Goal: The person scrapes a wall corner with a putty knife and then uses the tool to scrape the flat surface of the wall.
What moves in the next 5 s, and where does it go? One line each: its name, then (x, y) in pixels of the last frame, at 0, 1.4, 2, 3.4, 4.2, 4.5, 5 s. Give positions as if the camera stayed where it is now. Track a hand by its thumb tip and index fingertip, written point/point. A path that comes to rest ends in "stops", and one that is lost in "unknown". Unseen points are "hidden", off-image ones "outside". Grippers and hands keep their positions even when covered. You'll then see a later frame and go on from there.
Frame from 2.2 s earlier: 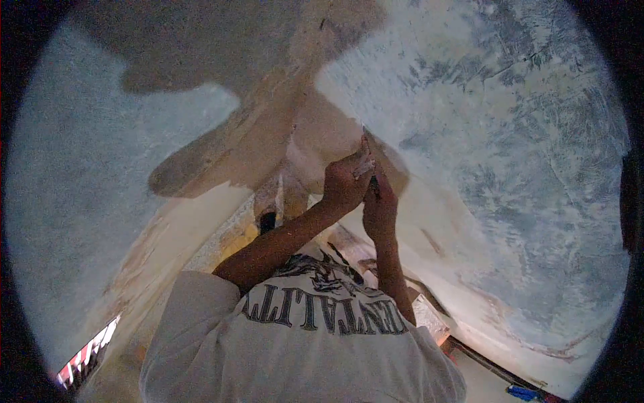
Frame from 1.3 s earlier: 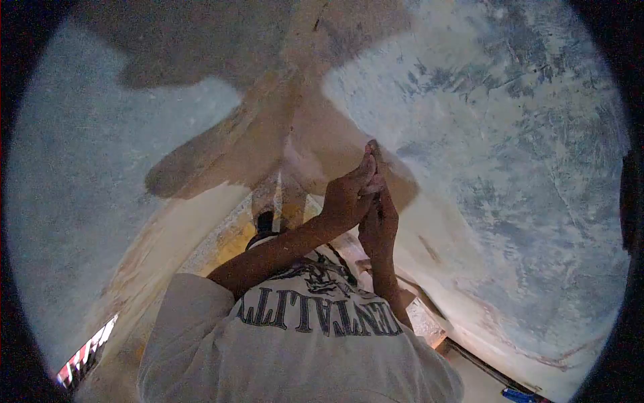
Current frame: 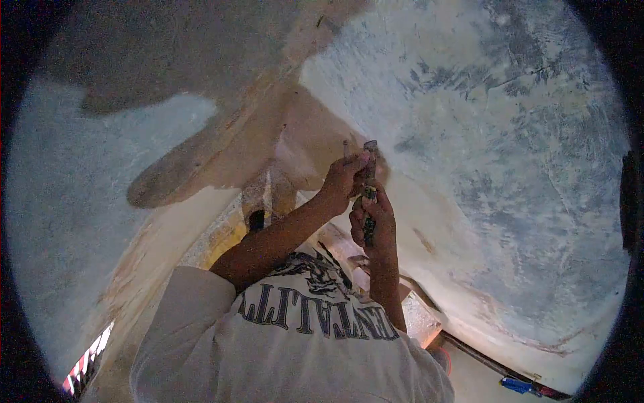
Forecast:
putty knife with worn dark handle: (369, 188) (364, 174) (363, 177) (370, 176) stops
small gray metal chisel: (346, 153) (343, 142) (342, 141) stops
left hand: (365, 154)/(371, 161) (361, 141)/(369, 149) (358, 145)/(365, 151) (361, 146)/(365, 151) (361, 141)/(365, 151) stops
right hand: (363, 199)/(365, 179) (357, 185)/(364, 167) (352, 187)/(357, 171) (361, 198)/(361, 202) (356, 207)/(360, 198) (356, 202)/(360, 207) (359, 206)/(361, 196)

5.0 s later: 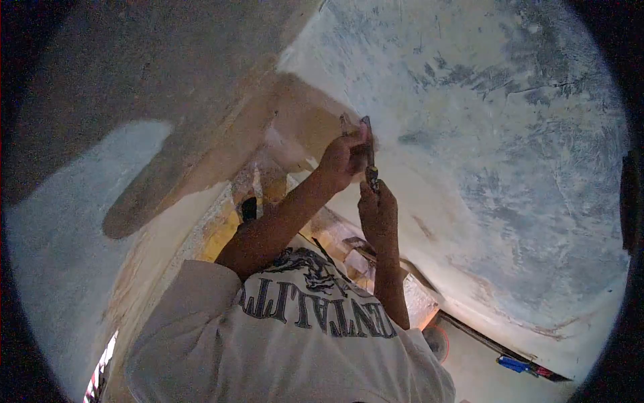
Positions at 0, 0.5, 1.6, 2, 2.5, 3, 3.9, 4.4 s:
right hand: (361, 199)/(362, 188) (360, 201)/(363, 189) (359, 191)/(360, 189) (357, 183)/(358, 195) (363, 188)/(365, 197) (353, 184)/(355, 191) (362, 204)/(359, 186) (357, 189)/(367, 191)

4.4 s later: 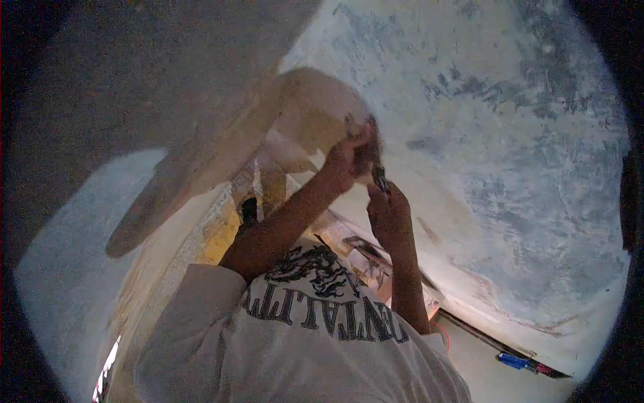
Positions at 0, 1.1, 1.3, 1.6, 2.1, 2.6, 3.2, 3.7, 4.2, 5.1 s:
putty knife with worn dark handle: (377, 165) (377, 169) (370, 170) (374, 173) (367, 164) (372, 170) (372, 169) (369, 167) (370, 165) (375, 178)
left hand: (363, 126)/(367, 135) (370, 138)/(374, 147) (363, 137)/(367, 147) (367, 138)/(369, 152) (359, 130)/(364, 139) (361, 139)/(365, 147) (366, 135)/(368, 147) (361, 130)/(364, 143) (357, 129)/(359, 142) (364, 139)/(367, 155)
right hand: (367, 194)/(376, 195) (369, 187)/(368, 196) (357, 192)/(358, 192) (360, 192)/(364, 197) (360, 186)/(361, 189) (364, 189)/(367, 199) (362, 191)/(365, 197) (362, 186)/(365, 192) (364, 185)/(366, 192) (371, 199)/(373, 204)

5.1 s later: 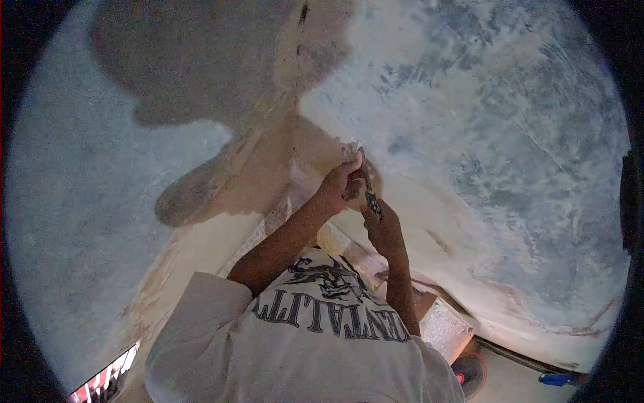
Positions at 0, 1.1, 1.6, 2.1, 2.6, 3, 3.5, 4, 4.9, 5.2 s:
putty knife with worn dark handle: (368, 188) (562, 268) hidden hidden hidden hidden hidden hidden hidden hidden
small gray metal chisel: (345, 155) (566, 239) hidden hidden hidden hidden hidden hidden (611, 249) (615, 237)
left hand: (356, 155)/(361, 170) (584, 253)/(564, 247) unknown
right hand: (363, 206)/(369, 213) (538, 286)/(564, 269) unknown

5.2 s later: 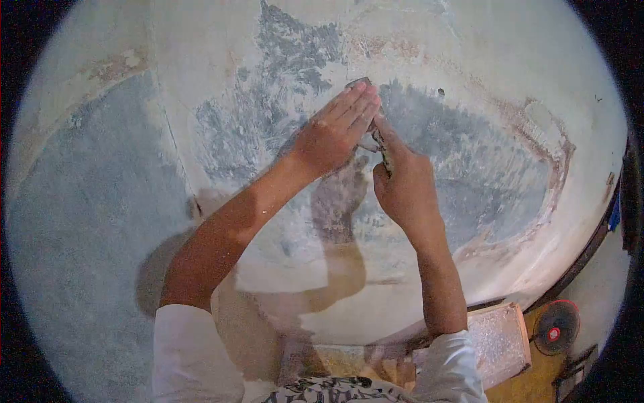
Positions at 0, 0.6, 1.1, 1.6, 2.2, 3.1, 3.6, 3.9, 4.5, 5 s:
putty knife with worn dark handle: (374, 127) (364, 122) (360, 109) (361, 120) (362, 117) (367, 116) (383, 114) (390, 113) (396, 108) (396, 110)
small gray metal chisel: (367, 146) (354, 133) (354, 119) (358, 130) (362, 127) (367, 122) (381, 121) (379, 126) stops
left hand: (357, 126)/(375, 94) (349, 116)/(370, 92) (351, 105)/(370, 83) (349, 115)/(366, 93) (353, 117)/(368, 95) (358, 108)/(370, 91) (369, 114)/(379, 91) (373, 118)/(379, 92) (375, 111)/(387, 90) (371, 108)/(389, 88)
right hand: (380, 164)/(379, 115) (362, 164)/(375, 111) (358, 148)/(370, 102) (355, 152)/(363, 115) (353, 148)/(365, 120) (359, 143)/(370, 114) (389, 145)/(390, 107) (403, 143)/(393, 103) (420, 145)/(406, 104) (418, 145)/(402, 103)

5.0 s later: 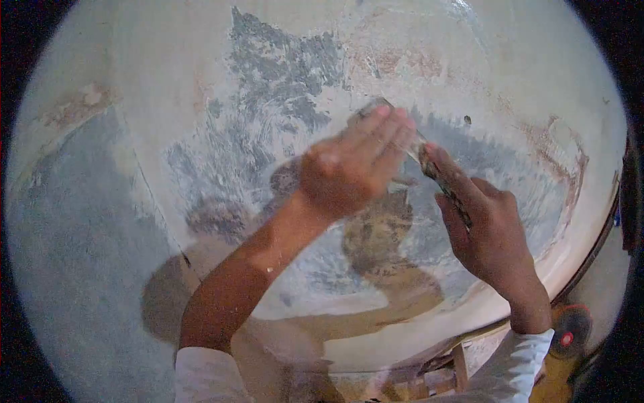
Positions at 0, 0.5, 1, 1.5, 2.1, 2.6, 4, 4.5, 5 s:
putty knife with worn dark handle: (421, 153) (420, 151) (416, 151) (393, 114) (435, 115) (414, 121) (368, 141) (373, 138) (361, 137)
small gray metal chisel: (402, 180) (406, 179) (401, 179) (384, 139) (372, 154) (370, 120) (345, 101) (349, 101) (342, 117)
left hand: (386, 151)/(409, 122) (386, 147)/(409, 120) (382, 153)/(408, 118) (371, 127)/(386, 98) (399, 130)/(408, 149) (386, 99)/(404, 129) (357, 101)/(345, 120) (362, 100)/(348, 118) (352, 110)/(349, 133)
right hand: (447, 198)/(430, 145) (447, 202)/(436, 141) (438, 192)/(426, 141) (434, 175)/(413, 123) (464, 144)/(444, 102) (461, 145)/(410, 100) (357, 164)/(372, 104) (362, 160)/(372, 105) (350, 165)/(366, 114)

